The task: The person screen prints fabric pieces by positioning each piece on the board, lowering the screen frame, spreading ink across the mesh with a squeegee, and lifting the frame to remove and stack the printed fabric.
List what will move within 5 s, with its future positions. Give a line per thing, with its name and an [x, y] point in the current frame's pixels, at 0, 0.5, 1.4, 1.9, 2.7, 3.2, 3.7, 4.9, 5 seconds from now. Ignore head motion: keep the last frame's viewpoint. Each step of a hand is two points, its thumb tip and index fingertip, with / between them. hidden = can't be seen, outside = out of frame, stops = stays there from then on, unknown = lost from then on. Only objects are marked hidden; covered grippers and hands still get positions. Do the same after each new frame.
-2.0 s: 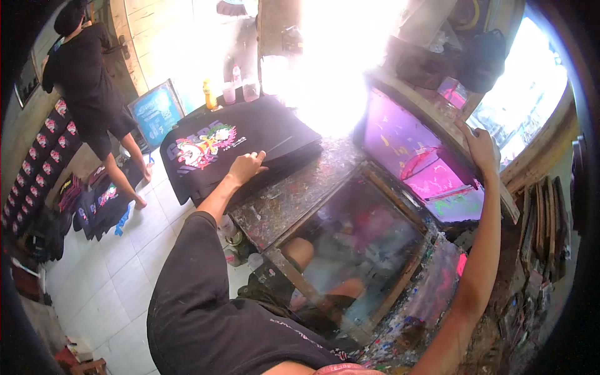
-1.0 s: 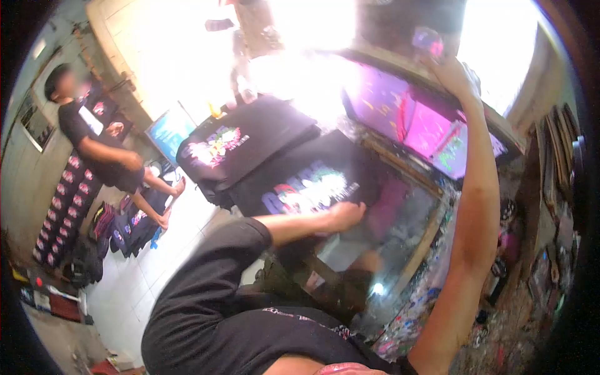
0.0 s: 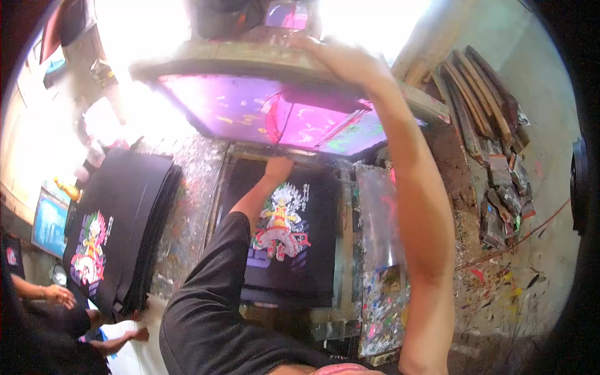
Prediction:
wooden screen printing frame: [286, 108] [286, 137] [295, 126] [297, 126] [299, 141] [301, 152] [270, 235] [276, 236] [280, 228]
small wooden squeegee: hidden [308, 72] [308, 51] hidden hidden [315, 79] [285, 275] [291, 273] [297, 243]
clear plastic sheet with pink print: [380, 216] [367, 224] [309, 226] stops
black fabric piece with cartoon print: [281, 227] [281, 249] [280, 238] [281, 235] [287, 246] [291, 254] stops
left hand: [297, 166]/[292, 162] [362, 278]/[369, 262] [274, 268]/[265, 241] [278, 273]/[266, 241] unknown
right hand: [288, 46]/[312, 45] [291, 73]/[330, 81] [292, 62]/[308, 56] [301, 51]/[316, 51] unknown

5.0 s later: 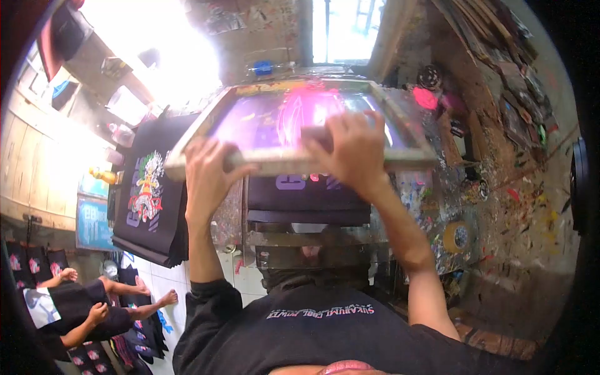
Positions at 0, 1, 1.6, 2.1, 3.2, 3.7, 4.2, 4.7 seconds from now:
wooden screen printing frame: [302, 124] [282, 49] [304, 48] [300, 37] [295, 42] [296, 40] [297, 38] [313, 82]
small wooden squeegee: [319, 135] hidden hidden hidden hidden hidden hidden [304, 49]
black fabric piece with cartoon print: [307, 187] [137, 205] [156, 185] [156, 185] hidden hidden hidden hidden
black fabric piece with cartoon print: hidden [307, 163] [307, 163] [310, 152] [307, 149] [308, 148] [309, 147] [326, 161]
left hand: [254, 169]/[232, 152] [117, 225]/[98, 222] [335, 194]/[338, 178] [310, 193]/[302, 169] [308, 193]/[296, 166] unknown
right hand: [306, 142]/[330, 130] outside outside outside outside unknown

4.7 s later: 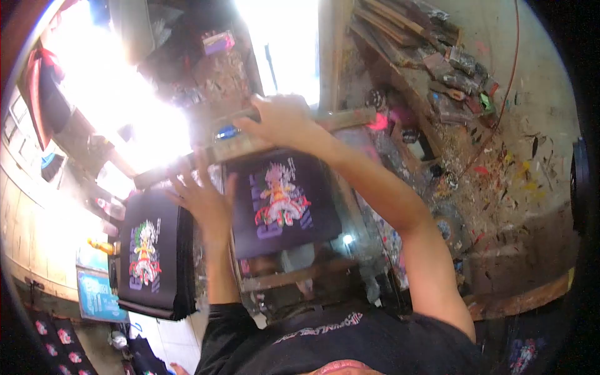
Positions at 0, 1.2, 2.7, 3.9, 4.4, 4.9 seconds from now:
wooden screen printing frame: [258, 141] [269, 198] [243, 117] [247, 110] [245, 111] [242, 109]
small wooden squeegee: [246, 116] [266, 146] [240, 71] [228, 62] stops
clear plastic sheet with pink print: [364, 178] [364, 178] [364, 178] [364, 178] [308, 180] [298, 182]
black fabric piece with cartoon print: [283, 200] hidden [263, 196] [162, 239] [111, 277] hidden
left hand: [232, 178]/[207, 155] [270, 262]/[250, 254] [250, 260]/[246, 250] [215, 238]/[209, 224] [289, 222]/[277, 205] [292, 235]/[278, 214]
right hand: [241, 128]/[262, 113] [263, 152]/[265, 141] [222, 81]/[254, 71] [219, 75]/[238, 61] [219, 73]/[245, 61] [220, 69]/[246, 62]

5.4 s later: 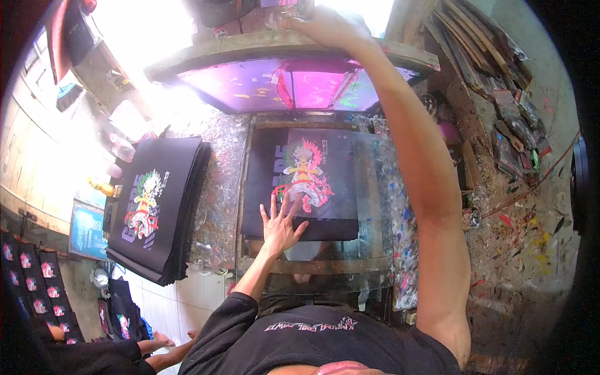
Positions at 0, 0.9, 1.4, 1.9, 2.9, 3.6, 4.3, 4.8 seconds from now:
wooden screen printing frame: [295, 77] [297, 78] [299, 77] [299, 75] [293, 182] [294, 181] [297, 146] [278, 88]
small wooden squeegee: [296, 15] [298, 15] hidden hidden [308, 224] [309, 182] [304, 123] [301, 32]
black fabric piece with cartoon print: hidden hidden hidden [303, 179] hidden hidden [303, 201] [250, 215]
right hand: [281, 19]/[309, 10] [283, 18]/[307, 10] [287, 18]/[314, 19] [286, 14]/[312, 13] [308, 231]/[318, 222] [298, 181]/[316, 179] [288, 129]/[319, 116] [279, 36]/[323, 39]

